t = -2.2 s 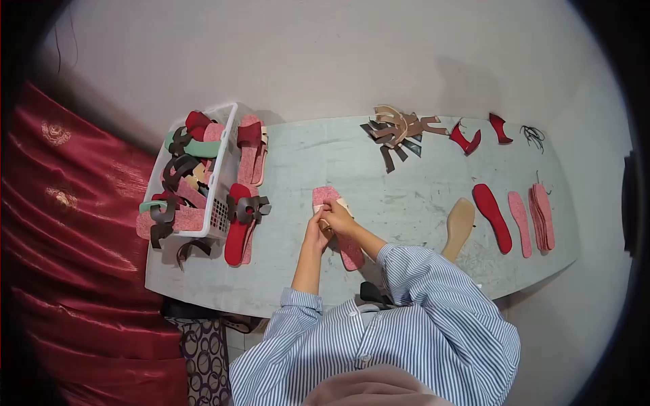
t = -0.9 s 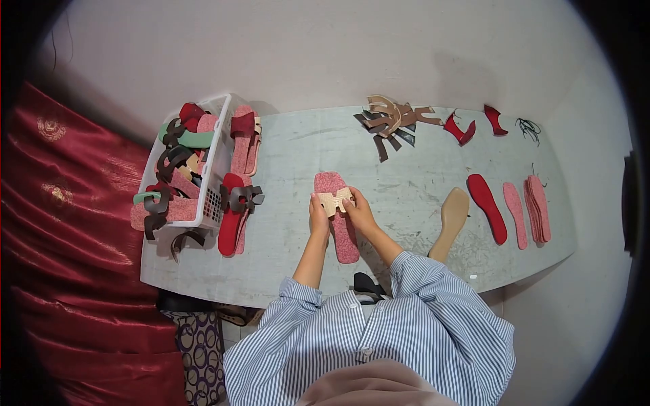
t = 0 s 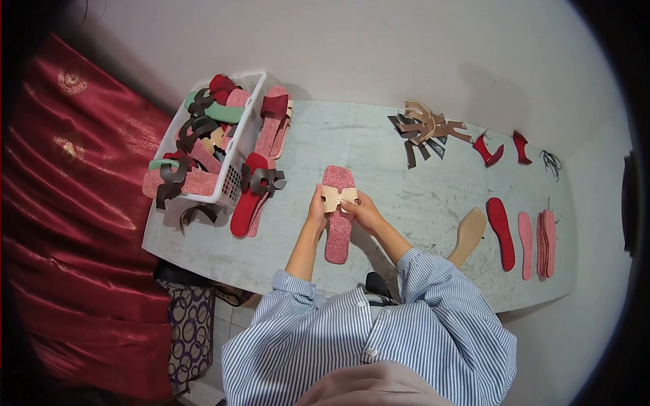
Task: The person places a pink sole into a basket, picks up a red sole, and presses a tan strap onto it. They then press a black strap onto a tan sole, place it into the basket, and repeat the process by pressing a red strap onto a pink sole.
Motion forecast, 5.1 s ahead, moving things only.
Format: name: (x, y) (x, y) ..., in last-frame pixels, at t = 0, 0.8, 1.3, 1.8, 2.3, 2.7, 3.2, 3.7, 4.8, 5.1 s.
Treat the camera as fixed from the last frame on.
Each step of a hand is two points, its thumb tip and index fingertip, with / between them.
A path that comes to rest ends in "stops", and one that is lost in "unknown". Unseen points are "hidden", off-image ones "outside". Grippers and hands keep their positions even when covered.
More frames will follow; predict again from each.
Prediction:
pink sole with cream strap: (338, 214) (313, 144) (274, 116) (271, 117) (267, 122) stops
left hand: (317, 183)/(334, 185) (287, 190)/(296, 193) (300, 191)/(303, 200) (301, 190)/(303, 198) (304, 191)/(304, 197) (304, 190)/(304, 197) (303, 188)/(304, 197) (303, 188)/(304, 197) (403, 206)/(410, 185) (434, 238)/(445, 218)
right hand: (342, 200)/(339, 193) (318, 131)/(317, 125) (277, 104)/(279, 99) (275, 103)/(278, 99) (266, 107)/(274, 103) (272, 105)/(281, 101) (275, 106)/(284, 102) (285, 108)/(289, 107) (430, 197)/(440, 184) (459, 231)/(471, 221)

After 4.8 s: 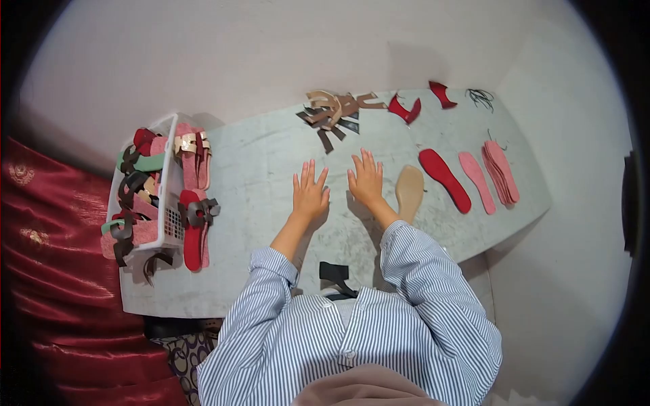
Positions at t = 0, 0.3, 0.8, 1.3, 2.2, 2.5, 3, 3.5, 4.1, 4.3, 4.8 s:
red sole: (446, 179) (446, 179) (446, 179) (446, 179) (446, 174) (436, 171) (384, 179) (324, 192) (323, 192) (322, 195) (321, 199)
left hand: (327, 190)/(325, 168) (368, 209)/(371, 186) (396, 234)/(392, 215) (433, 217)/(430, 196) (449, 216)/(441, 203) (440, 195)/(437, 190) (395, 198)/(394, 192) (329, 208)/(329, 201) (324, 208)/(326, 204) (324, 211)/(326, 209) (322, 216)/(322, 211)
right hand: (350, 172)/(355, 156) (394, 193)/(402, 179) (419, 203)/(429, 192) (451, 205)/(460, 189) (448, 191)/(454, 193) (449, 186)/(446, 188) (405, 192)/(401, 191) (341, 204)/(341, 204) (333, 207)/(337, 207) (334, 209)/(337, 209) (332, 212)/(337, 212)

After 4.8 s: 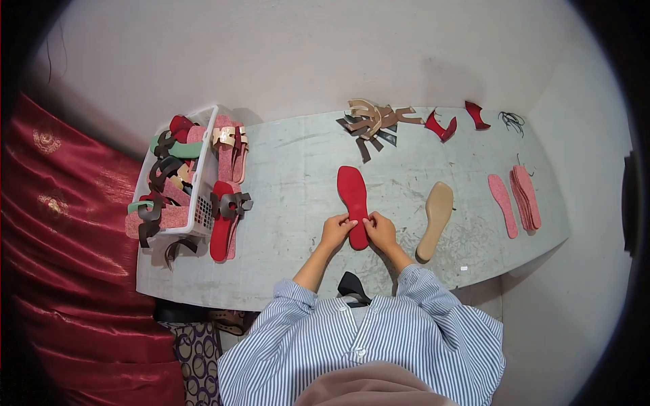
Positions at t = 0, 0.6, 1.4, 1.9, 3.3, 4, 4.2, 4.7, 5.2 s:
red sole: (354, 206) (354, 207) (355, 209) (355, 209) (355, 209) (355, 209) (355, 209) (354, 205) (368, 194)
tan H-shaped strap: (371, 116) (371, 116) (371, 116) (371, 116) (332, 145) (316, 186) (320, 188) (323, 194) (325, 196)
left hand: (354, 223)/(355, 218) (352, 224)/(347, 214) (350, 226)/(334, 202) (348, 224)/(333, 199) (337, 211)/(317, 198) (311, 212)/(300, 201) (308, 213)/(298, 201) stops
right hand: (365, 220)/(370, 221) (364, 219)/(369, 221) (370, 189)/(378, 171) (364, 160)/(370, 136) (356, 147)/(355, 132) (330, 170)/(326, 160) (334, 177)/(330, 160) (347, 217)/(356, 190) (363, 204)/(371, 187)

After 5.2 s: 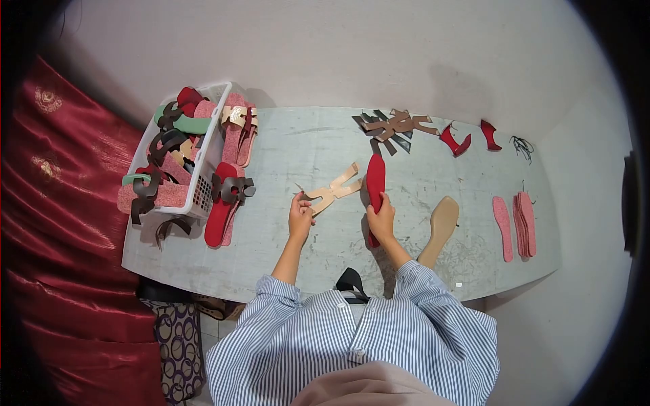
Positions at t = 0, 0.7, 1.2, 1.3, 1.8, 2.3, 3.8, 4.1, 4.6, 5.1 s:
red sole: (376, 197) (343, 203) (340, 205) (340, 205) (341, 207) stops
tan H-shaped strap: (332, 193) (325, 193) (322, 193) (322, 193) (344, 183) (344, 182) (340, 186) (340, 189) (339, 186) (338, 183)
left hand: (310, 210)/(302, 192) (313, 212)/(306, 193) (318, 216)/(311, 203) (319, 212)/(307, 197) (335, 206)/(324, 194) (336, 205)/(334, 201) (332, 209)/(335, 198) (330, 209)/(333, 197) (335, 210)/(340, 199) (335, 207)/(332, 189)
right hand: (371, 208)/(382, 191) (344, 205)/(337, 195) (349, 209)/(347, 200) (350, 207)/(348, 199) (351, 210)/(351, 199) (352, 211)/(353, 201) (352, 212)/(347, 190) stops

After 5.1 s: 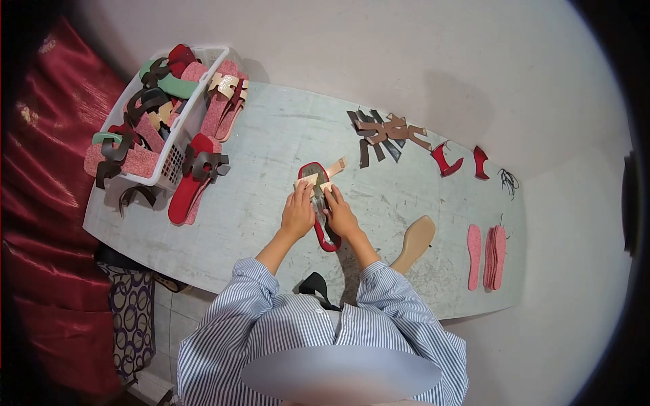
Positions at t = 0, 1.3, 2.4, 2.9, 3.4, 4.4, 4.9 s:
right hand: (325, 212)/(326, 189) (329, 191)/(344, 169) (329, 196)/(323, 175) (325, 190)/(319, 178) (326, 195)/(324, 184) (330, 196)/(325, 186) (332, 192)/(326, 182)

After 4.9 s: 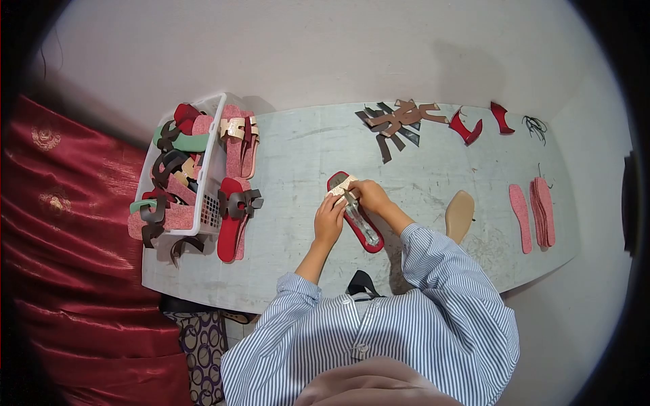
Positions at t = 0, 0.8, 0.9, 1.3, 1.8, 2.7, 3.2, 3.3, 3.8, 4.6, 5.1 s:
right hand: (361, 195)/(353, 187) (356, 194)/(345, 182) (357, 196)/(345, 185) (356, 196)/(345, 187) (349, 208)/(341, 189) (351, 203)/(345, 186) (349, 206)/(342, 189) (349, 208)/(340, 190) (344, 209)/(341, 190) (341, 223)/(342, 191) (343, 217)/(341, 192)

